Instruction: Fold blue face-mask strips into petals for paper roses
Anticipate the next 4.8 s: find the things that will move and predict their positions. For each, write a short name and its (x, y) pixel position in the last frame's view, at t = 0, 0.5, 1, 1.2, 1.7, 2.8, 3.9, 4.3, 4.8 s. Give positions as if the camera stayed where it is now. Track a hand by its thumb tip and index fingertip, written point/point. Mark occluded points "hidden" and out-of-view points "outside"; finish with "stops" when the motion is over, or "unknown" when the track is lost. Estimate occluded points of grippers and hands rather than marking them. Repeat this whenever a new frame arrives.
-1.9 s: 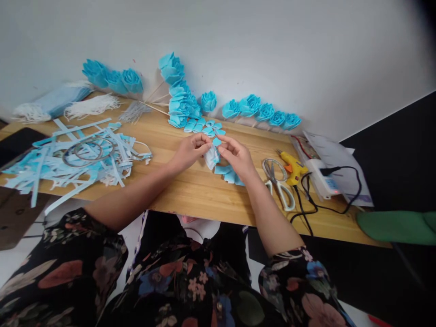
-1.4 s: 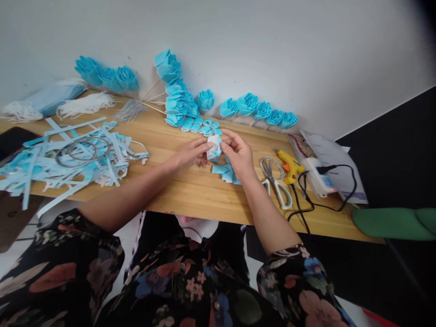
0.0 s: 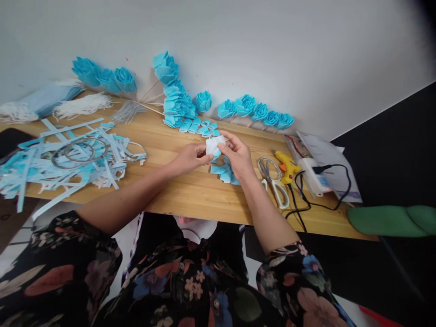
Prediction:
blue and white square of mask fabric: (215, 145) (211, 139) (211, 140) (208, 138) (208, 138) (208, 144) (211, 144) (215, 148) (216, 144)
left hand: (214, 159)/(211, 159) (209, 150)/(206, 154) (209, 150)/(205, 153) (209, 146)/(207, 145) (207, 144)/(204, 140) (206, 137)/(200, 147) (207, 139)/(199, 150) (211, 143)/(204, 154) (201, 124)/(204, 150)
right hand: (217, 143)/(217, 132) (228, 136)/(222, 132) (212, 148)/(214, 132) (215, 147)/(217, 130) (220, 142)/(219, 130) (217, 145)/(214, 139) (230, 135)/(227, 124) (219, 143)/(221, 129) (221, 142)/(221, 132)

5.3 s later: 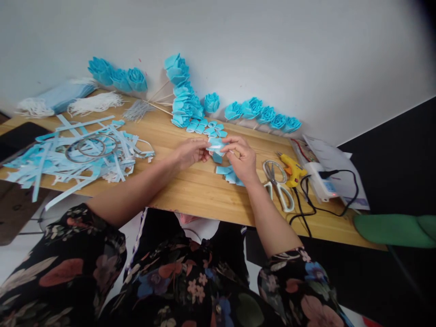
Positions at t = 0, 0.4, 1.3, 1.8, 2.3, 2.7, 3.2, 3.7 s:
blue and white square of mask fabric: (216, 145) (218, 136) (221, 140) (228, 139) (229, 140) (230, 142) (242, 136) (241, 136)
left hand: (215, 142)/(210, 148) (216, 140)/(210, 146) (217, 144)/(208, 151) (222, 146)/(216, 153) (221, 152)/(214, 155) (219, 154)/(210, 157) (220, 150)/(216, 153) (220, 147)/(217, 151)
right hand: (226, 148)/(221, 151) (230, 141)/(226, 129) (230, 141)/(228, 129) (224, 144)/(231, 126) (224, 145)/(230, 128) (226, 146)/(232, 125) (236, 139)/(239, 130) (235, 140)/(238, 136)

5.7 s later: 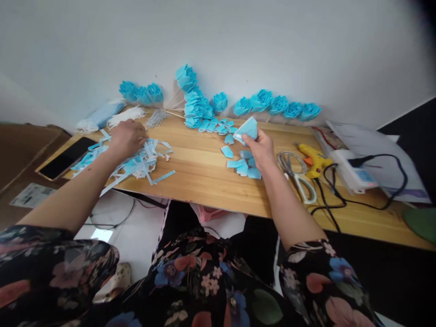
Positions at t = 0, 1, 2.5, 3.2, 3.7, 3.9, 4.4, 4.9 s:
blue and white square of mask fabric: (247, 131) (245, 131) (231, 139) (228, 134) (240, 130) (246, 126) (238, 130) (234, 131)
right hand: (242, 135)/(244, 133) (241, 135)/(242, 134) (244, 131)/(241, 123) (243, 130)/(237, 128) (248, 131)/(247, 126) (254, 128)/(255, 123) (245, 130)/(246, 124) (241, 131)/(243, 125)

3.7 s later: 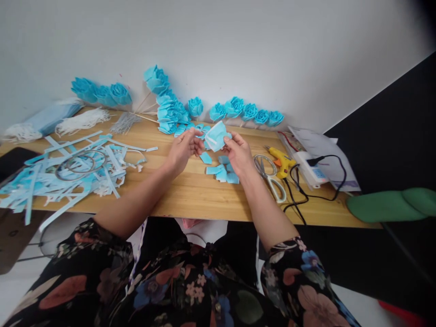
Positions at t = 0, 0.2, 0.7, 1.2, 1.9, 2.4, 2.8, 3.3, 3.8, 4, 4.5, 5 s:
blue and white square of mask fabric: (216, 136) (221, 132) (214, 136) (211, 137) (215, 135) (217, 135) (216, 137) (216, 137) (215, 137) (215, 137) (205, 147) (199, 141)
left hand: (197, 125)/(202, 138) (209, 139)/(209, 149) (222, 156)/(215, 151) (222, 153)/(211, 160) (220, 149)/(211, 156) (219, 149)/(210, 157) (220, 151)/(215, 157) (213, 146)/(209, 152) (209, 145)/(210, 147) (207, 143)/(207, 147) (202, 131)/(205, 144) (202, 134)/(203, 137)
right hand: (224, 137)/(223, 132) (229, 134)/(230, 130) (221, 137)/(222, 130) (217, 138)/(219, 131) (222, 136)/(223, 131) (223, 136)/(224, 132) (222, 136)/(225, 132) (222, 136)/(224, 133) (220, 136)/(222, 133) (221, 136)/(221, 134) (210, 145)/(211, 142) (215, 140)/(207, 144)

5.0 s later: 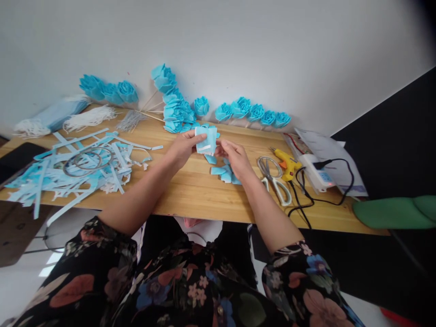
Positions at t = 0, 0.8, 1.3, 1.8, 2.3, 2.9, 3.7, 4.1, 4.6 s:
blue and white square of mask fabric: (206, 141) (212, 137) (210, 136) (219, 141) (219, 146) (213, 144) (205, 152) (208, 151) (209, 145)
left hand: (209, 135)/(210, 137) (208, 132)/(209, 138) (207, 140)/(207, 134) (209, 139)/(211, 129) (216, 147)/(219, 134) (210, 140)/(209, 146) (207, 147)/(205, 151) (207, 147)/(205, 150) (213, 149)/(210, 145)
right hand: (222, 140)/(213, 144) (216, 147)/(217, 149) (223, 140)/(218, 141) (224, 141)/(225, 130) (224, 143)/(225, 131) (222, 140)/(217, 132) (217, 154)/(214, 147) (216, 154)/(213, 151) (216, 150)/(215, 149)

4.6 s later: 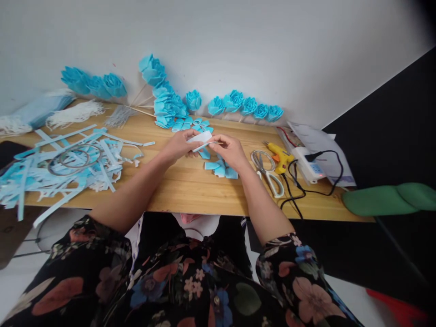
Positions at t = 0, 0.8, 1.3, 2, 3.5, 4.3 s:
blue and white square of mask fabric: (201, 140) (201, 140) (192, 157) (187, 157) stops
white-handled scissors: (267, 174) (267, 174) (267, 174) (282, 172) (271, 209) (278, 202)
thin roll of white tape: (262, 160) (262, 160) (262, 160) (262, 160) (231, 172) (244, 141)
left hand: (205, 143)/(202, 140) (205, 146)/(207, 131) (194, 150)/(194, 149) (254, 163)/(252, 163) (253, 176)/(244, 186) (239, 145)/(237, 151)

